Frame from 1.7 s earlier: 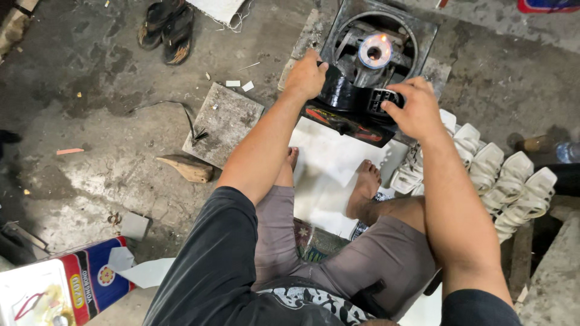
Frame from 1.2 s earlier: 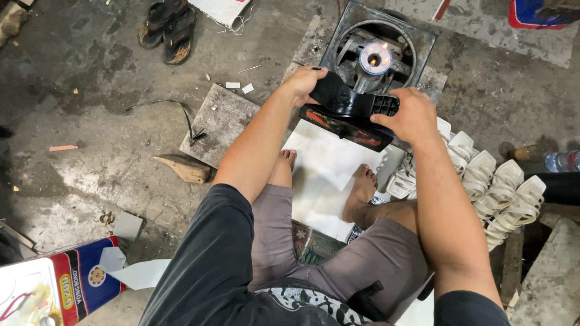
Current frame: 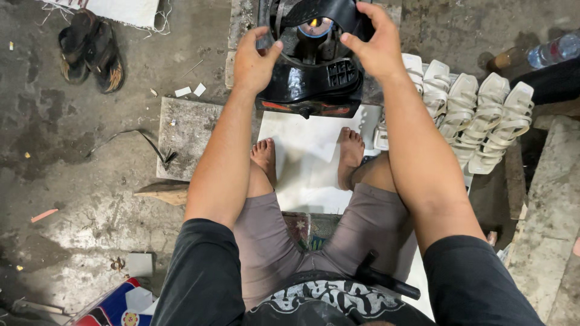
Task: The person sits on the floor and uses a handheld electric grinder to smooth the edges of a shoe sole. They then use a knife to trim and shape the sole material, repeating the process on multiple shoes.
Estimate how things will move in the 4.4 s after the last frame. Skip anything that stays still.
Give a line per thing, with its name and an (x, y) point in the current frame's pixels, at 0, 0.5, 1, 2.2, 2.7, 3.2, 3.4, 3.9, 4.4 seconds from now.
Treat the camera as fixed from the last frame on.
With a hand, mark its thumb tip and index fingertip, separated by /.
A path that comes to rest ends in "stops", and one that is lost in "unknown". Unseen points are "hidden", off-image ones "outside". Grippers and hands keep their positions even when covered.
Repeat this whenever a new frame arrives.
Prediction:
black rubber shoe sole: (322, 11) (321, 51) (327, 50) (339, 47) (365, 52) (395, 59) (384, 217) (377, 191) (399, 187)
left hand: (280, 43)/(265, 27) (297, 87)/(286, 60) (308, 81)/(300, 60) (310, 73)/(292, 50) (314, 61)/(294, 24) (365, 77)/(363, 58) (388, 173)/(391, 166) (360, 182)/(356, 167) (434, 212)/(459, 222)
right hand: (342, 38)/(358, 3) (339, 73)/(339, 37) (350, 68)/(351, 36) (357, 66)/(369, 30) unknown

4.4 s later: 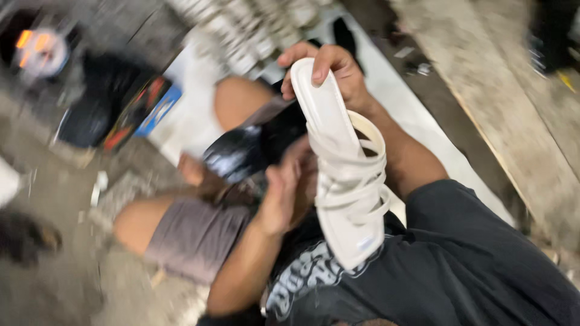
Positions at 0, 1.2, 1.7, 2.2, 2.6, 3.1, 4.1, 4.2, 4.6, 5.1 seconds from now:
black rubber shoe sole: (256, 145) (256, 145) (256, 145) (256, 145) (256, 145) (256, 145) hidden hidden hidden (341, 68)
white strappy sandal: (343, 163) hidden hidden hidden (156, 152) (210, 229) (252, 204) (253, 206) (249, 201) (251, 186)
left hand: (269, 172)/(311, 136) (186, 111)/(156, 97) (183, 110)/(153, 97) (181, 110)/(146, 97) (62, 176)/(45, 152) (184, 216)/(164, 192) (221, 190)/(200, 175) (220, 189)/(200, 176) (210, 189)/(192, 176) (222, 178)/(203, 167)

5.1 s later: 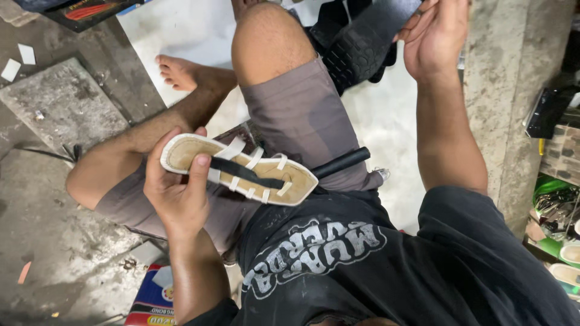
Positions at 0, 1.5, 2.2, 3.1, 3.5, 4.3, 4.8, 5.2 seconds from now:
black rubber shoe sole: (372, 41) (255, 188) (247, 198) (291, 126) (285, 145) (275, 150) (255, 151) (252, 175)
white strappy sandal: (239, 169) (231, 201) (211, 178) (260, 122) (257, 139) (248, 144) (225, 140) (228, 176)
left hand: (205, 152)/(179, 128) (195, 200)/(194, 154) (233, 196)/(206, 155) (260, 206)/(226, 164) (291, 191)/(267, 168) (278, 179)/(253, 155) (250, 172)/(244, 173) (245, 194)/(210, 162)
right hand: outside (266, 172)/(251, 139) (263, 186)/(246, 154) (313, 95)/(318, 78) (287, 120)/(290, 99) (264, 133)/(252, 106) (236, 141)/(246, 113) (255, 157)/(259, 146)

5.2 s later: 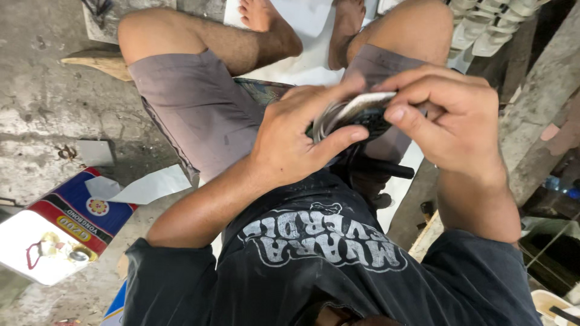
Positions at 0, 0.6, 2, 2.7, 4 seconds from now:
black rubber shoe sole: (364, 124) (363, 131) (375, 97) (378, 91) (443, 138)
white strappy sandal: (349, 110) (362, 106) (370, 107) (373, 103) (432, 174)
left hand: (359, 135)/(351, 85) (350, 121)/(352, 97) (411, 119)/(414, 92) (412, 116)/(408, 102) (418, 193)/(440, 146)
right hand: (392, 106)/(394, 99) (389, 115)/(408, 96) (407, 120)/(424, 96) (428, 124)/(430, 100) (452, 194)/(467, 153)

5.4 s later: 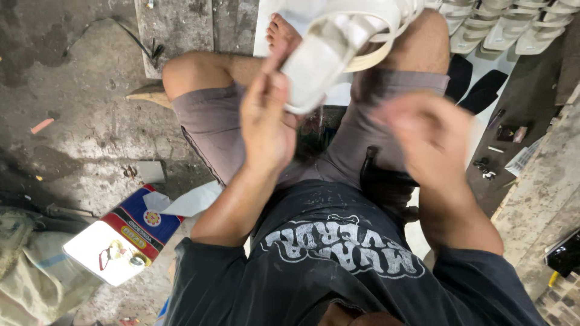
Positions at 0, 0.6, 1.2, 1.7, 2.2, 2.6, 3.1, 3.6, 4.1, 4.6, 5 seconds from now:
black rubber shoe sole: hidden hidden hidden hidden (330, 149) (332, 154) (336, 161) (332, 158) (341, 158) (340, 159) (363, 146)
white strappy sandal: (343, 41) (339, 96) (338, 113) (331, 116) (315, 146) (319, 148) (322, 155) (318, 153) (326, 158) (326, 161) (343, 152)
black-handled shoemaking tool: (370, 172) hidden hidden hidden (374, 168) (398, 192) (385, 200) (385, 184) (393, 179) (393, 178) (416, 197)
left hand: (288, 86)/(289, 50) (318, 106)/(327, 95) (309, 113)/(324, 99) (293, 89)/(300, 74) (328, 142)/(310, 89) (324, 192)/(317, 102) (333, 194)/(318, 105) (327, 191)/(320, 119) (330, 180)/(332, 130) (325, 180)/(336, 141) (329, 204)/(338, 132)
right hand: (397, 117)/(390, 101) (363, 122)/(365, 113) (363, 138)/(374, 134) (358, 143)/(368, 129) (379, 190)/(364, 165) (365, 191)/(365, 173) (347, 195)/(345, 186) (350, 196)/(346, 189) (355, 191)/(352, 182) (356, 192)/(354, 184) (368, 205)/(366, 193)

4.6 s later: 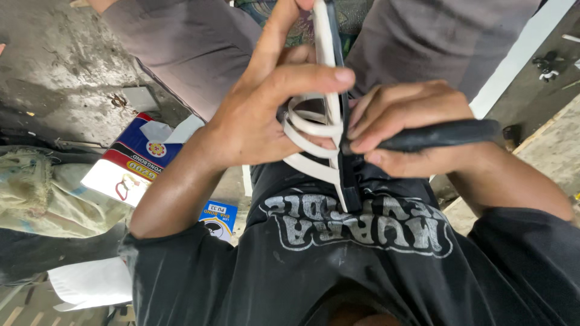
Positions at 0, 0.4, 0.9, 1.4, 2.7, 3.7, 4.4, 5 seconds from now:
black rubber shoe sole: (344, 113) (385, 97) (352, 114) (353, 118) (344, 86) (354, 78) (377, 62) (344, 115)
white strappy sandal: (322, 118) (349, 110) (323, 109) (324, 115) (319, 89) (329, 95) (336, 69) (323, 102)
black-handled shoemaking tool: (428, 136) (464, 175) (450, 138) (463, 127) (470, 71) outside (540, 85) (421, 117)
left hand: (323, 141)/(336, 89) (326, 183)/(339, 81) (338, 137)/(311, 0) (344, 135)/outside (336, 102)/outside (342, 39)/outside (365, 89)/(374, 57) (339, 139)/(358, 82)
right hand: (369, 159)/(366, 147) (384, 184)/(383, 168) (382, 140)/(381, 120) (389, 139)/(386, 118) (386, 101)/(379, 84) (388, 17)/outside (419, 96)/(418, 72) (369, 128)/(366, 114)

